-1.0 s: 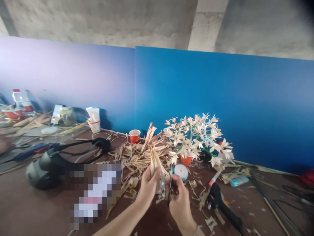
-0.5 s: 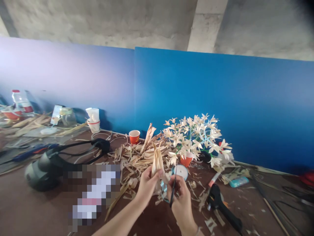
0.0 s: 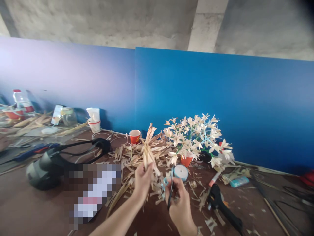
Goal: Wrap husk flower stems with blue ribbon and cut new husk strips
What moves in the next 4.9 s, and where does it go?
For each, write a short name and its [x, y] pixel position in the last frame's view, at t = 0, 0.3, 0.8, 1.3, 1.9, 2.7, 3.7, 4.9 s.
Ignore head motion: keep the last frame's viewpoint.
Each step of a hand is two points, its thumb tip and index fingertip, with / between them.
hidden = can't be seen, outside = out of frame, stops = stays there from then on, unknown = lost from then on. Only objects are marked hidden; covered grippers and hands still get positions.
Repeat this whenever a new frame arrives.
black-handled scissors: [171, 189] [162, 192] [163, 199] [160, 196] [161, 195] [162, 195] [163, 194] [164, 198]
pale dried corn husk: [149, 157] [138, 156] [142, 154] [146, 157] [146, 157] [146, 157] [149, 156] [152, 156]
left hand: [153, 164]/[152, 168] [142, 156]/[141, 158] [147, 160]/[146, 160] [151, 162]/[149, 168] [151, 163]/[150, 168] [152, 163]/[150, 167] [152, 163]/[152, 164] [153, 162]/[153, 166]
right hand: [168, 188]/[168, 183] [166, 194]/[161, 185] [156, 200]/[157, 195] [153, 196]/[155, 199] [153, 195]/[155, 199] [152, 197]/[157, 199] [155, 197]/[158, 200] [157, 204]/[158, 204]

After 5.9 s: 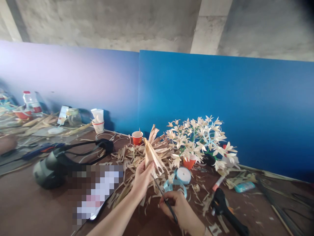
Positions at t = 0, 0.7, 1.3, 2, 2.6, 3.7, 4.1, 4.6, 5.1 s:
black-handled scissors: [166, 201] [164, 202] [164, 201] [165, 202] [168, 196] [170, 198] [174, 195] [178, 189] [173, 193]
pale dried corn husk: [152, 155] [149, 156] [148, 156] [149, 158] [152, 156] [158, 162] [152, 156] [159, 165] [145, 156]
left hand: [154, 163]/[154, 162] [152, 162]/[151, 167] [151, 163]/[151, 170] [154, 166]/[154, 166] [155, 162]/[155, 166] [158, 167]/[159, 170] [155, 163]/[154, 165] [165, 174]/[164, 174] [151, 161]/[151, 163]
right hand: [158, 206]/[160, 208] [157, 204]/[159, 207] [156, 201]/[158, 204] [156, 199]/[158, 201] [162, 200]/[163, 202] [162, 202]/[164, 203] [165, 195]/[167, 193] [169, 188]/[173, 184] [167, 191]/[168, 185]

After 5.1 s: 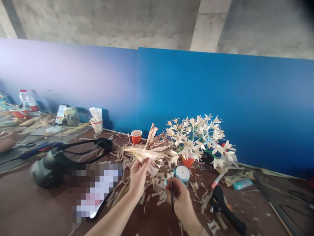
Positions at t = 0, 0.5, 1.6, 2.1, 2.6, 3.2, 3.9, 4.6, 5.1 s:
black-handled scissors: [172, 191] [168, 193] [167, 193] [166, 194] [166, 195] [166, 195] [167, 198] [165, 203] [166, 202]
pale dried corn husk: [144, 155] [146, 154] [147, 155] [148, 155] [151, 156] [151, 155] [153, 158] stops
left hand: [150, 160]/[150, 161] [150, 159]/[148, 163] [154, 161]/[153, 165] [154, 161]/[153, 165] [155, 162]/[154, 166] [155, 161]/[153, 167] [157, 165]/[156, 168] stops
right hand: [167, 189]/[167, 183] [159, 198]/[161, 194] [159, 196]/[161, 198] [160, 197]/[162, 199] [159, 199]/[162, 201] [159, 198]/[162, 200] [160, 205]/[162, 206] [161, 212]/[161, 211] [161, 210]/[161, 209]

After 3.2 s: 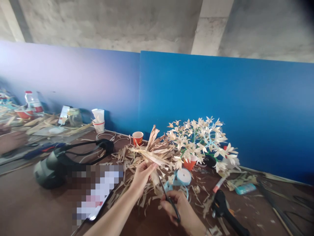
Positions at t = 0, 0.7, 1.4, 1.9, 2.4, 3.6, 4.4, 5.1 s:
black-handled scissors: [167, 198] [168, 201] [166, 206] [167, 205] [167, 204] [167, 201] stops
pale dried corn husk: [153, 157] [154, 160] [154, 160] [154, 161] [154, 160] [149, 159] [146, 161] [146, 158]
right hand: [160, 201]/[163, 203] [161, 208]/[163, 209] [162, 215]/[161, 215] [162, 213]/[162, 212] [162, 213]/[163, 213] [158, 208]/[161, 207] [156, 203]/[159, 207] [158, 207]/[160, 208]

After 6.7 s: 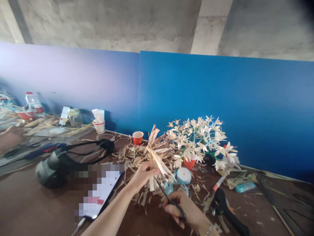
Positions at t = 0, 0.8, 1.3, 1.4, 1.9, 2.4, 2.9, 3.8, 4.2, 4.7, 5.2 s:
black-handled scissors: [170, 200] [189, 183] [187, 186] [188, 187] hidden hidden hidden hidden hidden hidden hidden
pale dried corn husk: [157, 161] [150, 156] [150, 163] stops
small cut husk piece: hidden hidden hidden hidden [164, 181] [170, 182] [170, 184] [168, 178] [153, 172] [169, 189] [162, 204]
left hand: [160, 169]/[160, 172] [152, 162]/[146, 169] [160, 176]/[161, 178] [161, 186]/[163, 186] [161, 184]/[162, 186] [167, 186]/[170, 184] [169, 185]/[169, 188] [169, 177]/[168, 180] [154, 177]/[151, 185] [168, 193]/[165, 201] [156, 211]/[162, 208]
right hand: [166, 208]/[165, 208] [195, 191]/[191, 184] [187, 194]/[189, 184] [190, 194]/[188, 183] [181, 184]/[177, 181] [174, 184]/[172, 183] [174, 187]/[172, 190] [183, 185]/[182, 189] [181, 186]/[179, 190] [174, 189]/[173, 174] [175, 193]/[174, 200]

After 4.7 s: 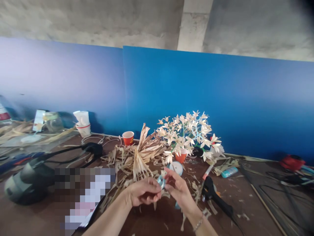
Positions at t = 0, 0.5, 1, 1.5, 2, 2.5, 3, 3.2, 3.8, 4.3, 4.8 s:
small cut husk piece: [162, 184] [156, 200] [163, 184] [164, 177] [165, 178] [164, 181] [165, 179] [161, 177] hidden hidden hidden
left hand: [161, 189]/[158, 197] [150, 207]/[156, 203] [156, 193]/[160, 194] [161, 182]/[164, 175] [163, 180]/[164, 182] [163, 182]/[162, 186] [162, 179]/[161, 186] [161, 177]/[161, 183] [150, 180]/[153, 183] [149, 177]/[155, 178] [152, 176]/[155, 178]
right hand: [166, 184]/[165, 170] [168, 188]/[167, 195] [170, 184]/[166, 184] [169, 178]/[169, 175] [169, 182]/[167, 179] [170, 183]/[167, 184] [173, 181]/[171, 183] [173, 179]/[171, 173] [173, 188]/[169, 191] [174, 187]/[165, 181] [172, 180]/[167, 180]

